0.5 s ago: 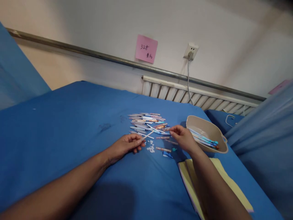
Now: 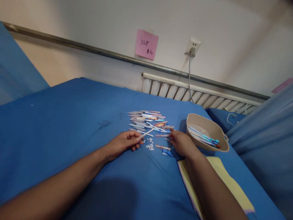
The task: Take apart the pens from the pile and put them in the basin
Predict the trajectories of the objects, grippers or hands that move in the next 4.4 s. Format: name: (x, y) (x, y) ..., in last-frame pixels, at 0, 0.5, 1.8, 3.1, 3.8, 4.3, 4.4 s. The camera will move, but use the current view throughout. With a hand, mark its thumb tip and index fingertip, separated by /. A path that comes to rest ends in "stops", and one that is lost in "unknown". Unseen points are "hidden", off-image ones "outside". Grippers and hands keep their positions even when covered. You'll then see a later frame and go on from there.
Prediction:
grey pen barrel: (143, 136) (143, 138) (139, 144) (145, 143) (144, 142) (142, 143) (141, 143)
translucent pinkish pen top: (168, 140) (164, 133) (153, 145) stops
left hand: (143, 139)/(143, 140) (143, 140)/(142, 142) (144, 147)/(144, 148) (143, 143)/(141, 143) (142, 140)/(143, 144) (144, 146)/(144, 144) (143, 148)/(145, 140)
right hand: (172, 141)/(169, 138) (166, 137)/(164, 135) (154, 147)/(148, 145) stops

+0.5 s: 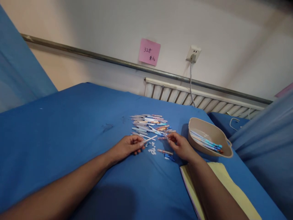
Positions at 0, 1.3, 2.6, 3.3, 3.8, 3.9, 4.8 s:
grey pen barrel: (146, 141) (143, 148) (148, 147) (147, 146) (145, 147) (145, 146) (198, 134)
translucent pinkish pen top: (167, 136) (156, 148) (158, 147) (159, 147) (158, 148) (157, 148) hidden
left hand: (146, 144)/(145, 145) (147, 151)/(147, 152) (146, 146)/(145, 146) (146, 144)/(146, 147) (147, 150)/(147, 147) (146, 152)/(148, 143) (144, 143)/(144, 141)
right hand: (169, 141)/(167, 139) (157, 151)/(151, 149) (157, 150)/(153, 148) (157, 150)/(153, 147) (156, 151)/(153, 148) (156, 151)/(152, 148) (203, 134)/(202, 134)

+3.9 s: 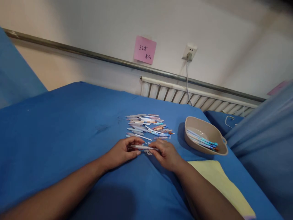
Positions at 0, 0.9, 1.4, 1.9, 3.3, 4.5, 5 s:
grey pen barrel: (140, 147) (194, 133) hidden hidden hidden hidden hidden
light blue pen barrel: (133, 136) (133, 136) (133, 136) (133, 136) (129, 131) (136, 144) (137, 142)
left hand: (142, 153)/(144, 144) (140, 144)/(140, 141) (130, 134)/(131, 133) (126, 130)/(127, 128) (124, 133)/(126, 133) (135, 145)/(137, 143) (136, 144)/(136, 139)
right hand: (152, 151)/(148, 149) (200, 133)/(199, 133) (158, 135)/(156, 135) (160, 141)/(158, 140) (152, 141)/(150, 140) (148, 141)/(146, 142) (146, 140)/(146, 144)

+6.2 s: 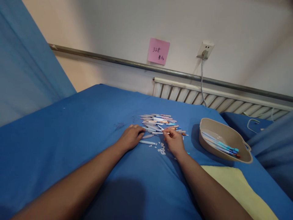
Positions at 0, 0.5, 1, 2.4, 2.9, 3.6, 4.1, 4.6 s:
left hand: (144, 134)/(146, 132) (143, 134)/(145, 131) (144, 135)/(146, 131) (144, 134)/(146, 134) (145, 135)/(146, 134) (149, 134)/(148, 134) (150, 137)/(149, 131) (148, 145)/(150, 143)
right hand: (163, 131)/(162, 133) (162, 132)/(160, 133) (160, 134)/(159, 135) (159, 135)/(157, 133) (160, 134)/(159, 133) (161, 134)/(160, 133) (158, 138)/(157, 139) (165, 133)/(164, 137)

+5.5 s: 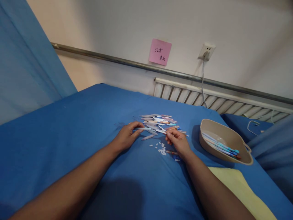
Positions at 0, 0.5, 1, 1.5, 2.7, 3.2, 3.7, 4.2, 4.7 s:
light blue pen barrel: (144, 129) (146, 132) (150, 142) (157, 142) (158, 138) (155, 141) (152, 141) stops
white pen refill: (161, 131) (159, 134) (162, 137) (166, 141) (165, 134) (164, 138) (164, 139) stops
translucent orange pen top: (172, 153) (172, 153) (172, 153) (172, 153) (178, 138) (175, 141) stops
left hand: (143, 130)/(145, 129) (145, 133)/(146, 131) (153, 144)/(156, 143) (156, 145)/(157, 146) (155, 141)/(154, 140) (154, 141)/(154, 140) stops
right hand: (167, 133)/(167, 137) (164, 135)/(163, 136) (159, 141)/(156, 131) (187, 124)/(178, 123) (176, 139)/(174, 138) (176, 138)/(173, 140) (176, 138)/(174, 141) stops

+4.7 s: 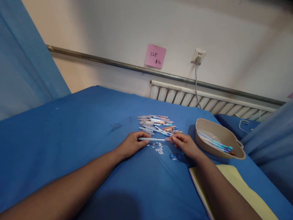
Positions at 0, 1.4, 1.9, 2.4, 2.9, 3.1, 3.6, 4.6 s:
light blue pen barrel: (147, 139) (145, 134) (145, 133) (145, 132) (145, 133) (145, 133) (145, 134) (148, 139)
white pen refill: (160, 140) (157, 133) (157, 130) (157, 130) (157, 131) (157, 131) (157, 132) (159, 139)
translucent orange pen top: (170, 139) (173, 142) (176, 145) (176, 145) (176, 145) (176, 145) (176, 145) hidden
left hand: (150, 142)/(151, 140) (149, 136)/(148, 135) (149, 134)/(148, 133) (148, 134)/(147, 133) (149, 134)/(148, 134) (149, 135)/(148, 135) (149, 136)/(149, 135) (152, 141)/(152, 140)
right hand: (172, 138)/(171, 142) (174, 141)/(175, 144) (180, 135)/(178, 135) (179, 135)/(177, 133) (175, 139)/(174, 136) (175, 140)/(174, 138) (174, 141)/(175, 140) (168, 142)/(165, 141)

